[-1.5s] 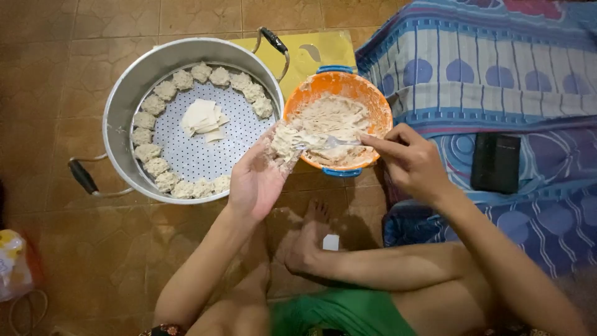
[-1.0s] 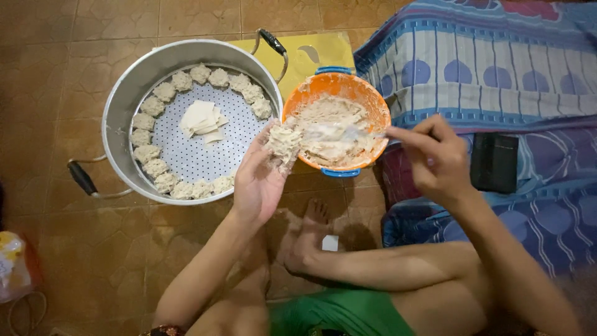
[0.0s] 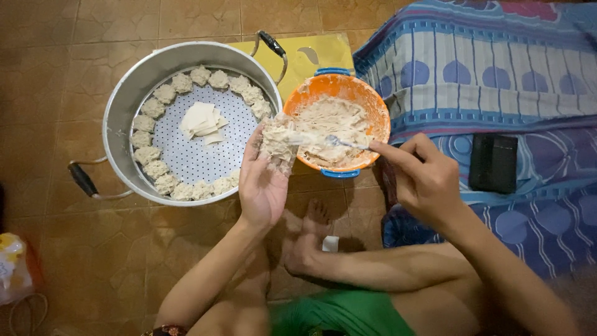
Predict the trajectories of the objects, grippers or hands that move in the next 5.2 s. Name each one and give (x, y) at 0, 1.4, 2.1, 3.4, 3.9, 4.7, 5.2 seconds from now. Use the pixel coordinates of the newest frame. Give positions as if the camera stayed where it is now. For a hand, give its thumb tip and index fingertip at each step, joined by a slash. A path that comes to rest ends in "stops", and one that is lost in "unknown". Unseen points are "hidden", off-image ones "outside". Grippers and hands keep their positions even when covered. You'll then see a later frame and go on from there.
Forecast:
metal fork: (345, 143) (351, 157) (352, 150) (357, 142) (361, 146) (346, 148) (346, 146)
lump of pale dumpling dough: (277, 140) (287, 139) (293, 138) (282, 134) (269, 131) (280, 134) (284, 140)
left hand: (266, 159)/(263, 124) (265, 187)/(266, 124) (269, 161)/(279, 128) (271, 147)/(252, 117) (253, 128)/(260, 109) (267, 133)/(274, 114) (271, 139)/(278, 120)
right hand: (400, 153)/(371, 143) (383, 161)/(371, 158) (390, 154)/(379, 150) (386, 148)/(379, 144) (381, 149)/(382, 148) (359, 147)/(371, 150) (359, 142)/(371, 148)

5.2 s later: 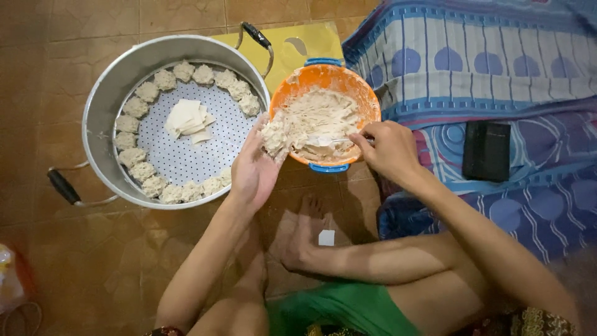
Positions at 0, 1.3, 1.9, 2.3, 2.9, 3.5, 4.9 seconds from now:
metal fork: (338, 140) (330, 141) (350, 131) (335, 143) (345, 148) (351, 159) (354, 140)
lump of pale dumpling dough: (274, 136) (281, 142) (278, 139) (286, 143) (300, 155) (307, 178) (295, 154)
left hand: (261, 137)/(267, 116) (265, 141)/(270, 120) (259, 141)/(267, 121) (270, 145)/(275, 123) (278, 146)/(298, 130) (300, 164)/(317, 158) (279, 158)/(294, 132)
right hand: (351, 135)/(363, 141) (351, 143)/(342, 138) (379, 130)/(367, 125) (363, 143)/(353, 141) (373, 141)/(364, 139) (376, 147)/(371, 148) (390, 132)/(379, 132)

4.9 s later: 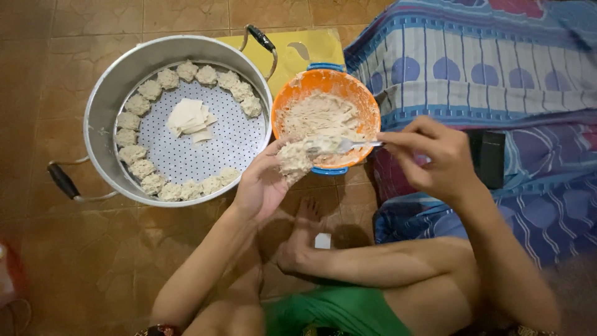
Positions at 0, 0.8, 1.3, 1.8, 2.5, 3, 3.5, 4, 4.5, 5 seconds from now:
metal fork: (354, 145) (342, 140) (329, 157) (339, 146) (329, 158) (338, 144) (342, 141) (332, 145) (333, 146) (334, 155)
lump of pale dumpling dough: (296, 157) (275, 141) (265, 133) (276, 132) (258, 132) (277, 137) (264, 139) (280, 149) (282, 150) (277, 152)
left hand: (280, 160)/(295, 135) (250, 168)/(260, 116) (239, 180)/(243, 119) (237, 170)/(256, 123) (232, 170)/(231, 112) (230, 166)/(257, 133) (230, 162)/(224, 113) (243, 160)/(252, 117) (250, 158)/(255, 119) (249, 156)/(258, 122)
right hand: (390, 137)/(379, 137) (378, 143)/(367, 142) (361, 158)/(350, 155) (377, 149)/(364, 145) (363, 159)/(348, 156) (374, 150)/(362, 147) (375, 149)/(366, 145) (367, 155)/(356, 152) stops

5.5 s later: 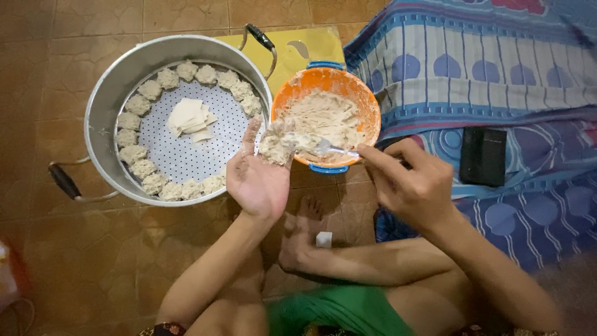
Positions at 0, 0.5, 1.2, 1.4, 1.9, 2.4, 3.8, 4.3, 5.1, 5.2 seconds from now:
metal fork: (336, 149) (354, 118) (352, 134) (336, 141) (327, 145) (331, 129) (340, 150) (346, 146) (337, 155) (335, 156)
lump of pale dumpling dough: (277, 147) (286, 152) (254, 132) (254, 134) (256, 132) (271, 144) (282, 153) stops
left hand: (241, 154)/(254, 122) (241, 153)/(258, 115) (218, 129)/(234, 102) (220, 130)/(238, 105) (225, 128)/(241, 102) (242, 139)/(256, 113) (271, 156)/(263, 121) (273, 159)/(269, 120) stops
right hand: (368, 154)/(359, 151) (391, 130)/(381, 128) (370, 132)/(375, 135) (351, 137)/(358, 144) (342, 140)/(347, 144) (351, 134)/(348, 130) (385, 146)/(361, 145) (396, 143)/(366, 139) (382, 149)/(357, 152) (375, 147)/(352, 151)

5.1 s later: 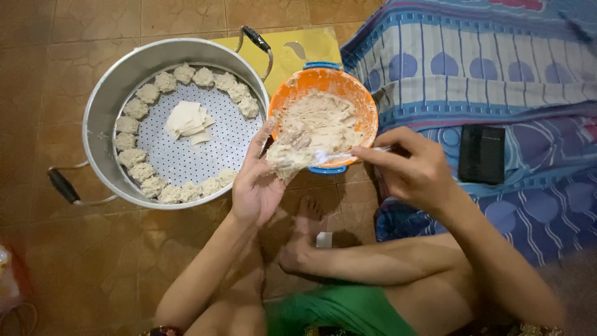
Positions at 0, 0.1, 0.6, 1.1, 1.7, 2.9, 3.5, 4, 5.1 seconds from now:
metal fork: (334, 156) (332, 156) (342, 148) (336, 152) (334, 153) (329, 151) (329, 155) (340, 148) (322, 162)
lump of pale dumpling dough: (285, 158) (282, 158) (282, 156) (280, 155) (280, 155) (270, 155) (269, 156) (269, 161) (259, 144)
left hand: (273, 164)/(269, 123) (271, 165)/(267, 122) (273, 165)/(267, 119) (267, 163)/(265, 119) (264, 160)/(264, 119) (246, 163)/(247, 121) (249, 166)/(246, 122) (242, 166)/(245, 124) (222, 153)/(230, 136)
right hand: (379, 149)/(355, 152) (372, 147)/(349, 151) (391, 140)/(361, 144) (378, 147)/(357, 150) (377, 152)/(353, 150) (371, 153)/(343, 151) (373, 156)/(345, 155) (383, 149)/(353, 147) (363, 164)/(337, 161)

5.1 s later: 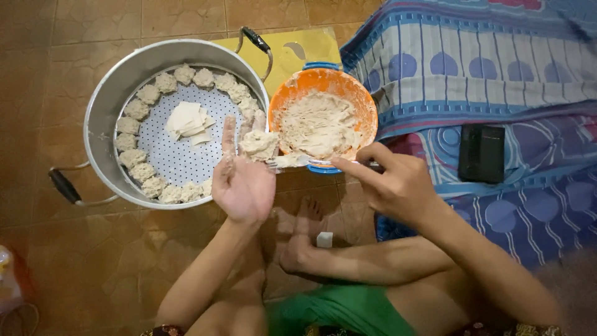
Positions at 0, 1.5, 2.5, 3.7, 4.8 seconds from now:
metal fork: (322, 162) (320, 158) (329, 145) (321, 143) (326, 152)
left hand: (223, 154)/(230, 137) (228, 152)/(221, 111) (214, 158)/(216, 111) (250, 144)/(206, 109) (236, 140)/(259, 119)
right hand: (363, 164)/(337, 162) (370, 169)/(336, 154) (373, 154)/(349, 145) (375, 153)/(349, 145) (367, 160)/(344, 153)

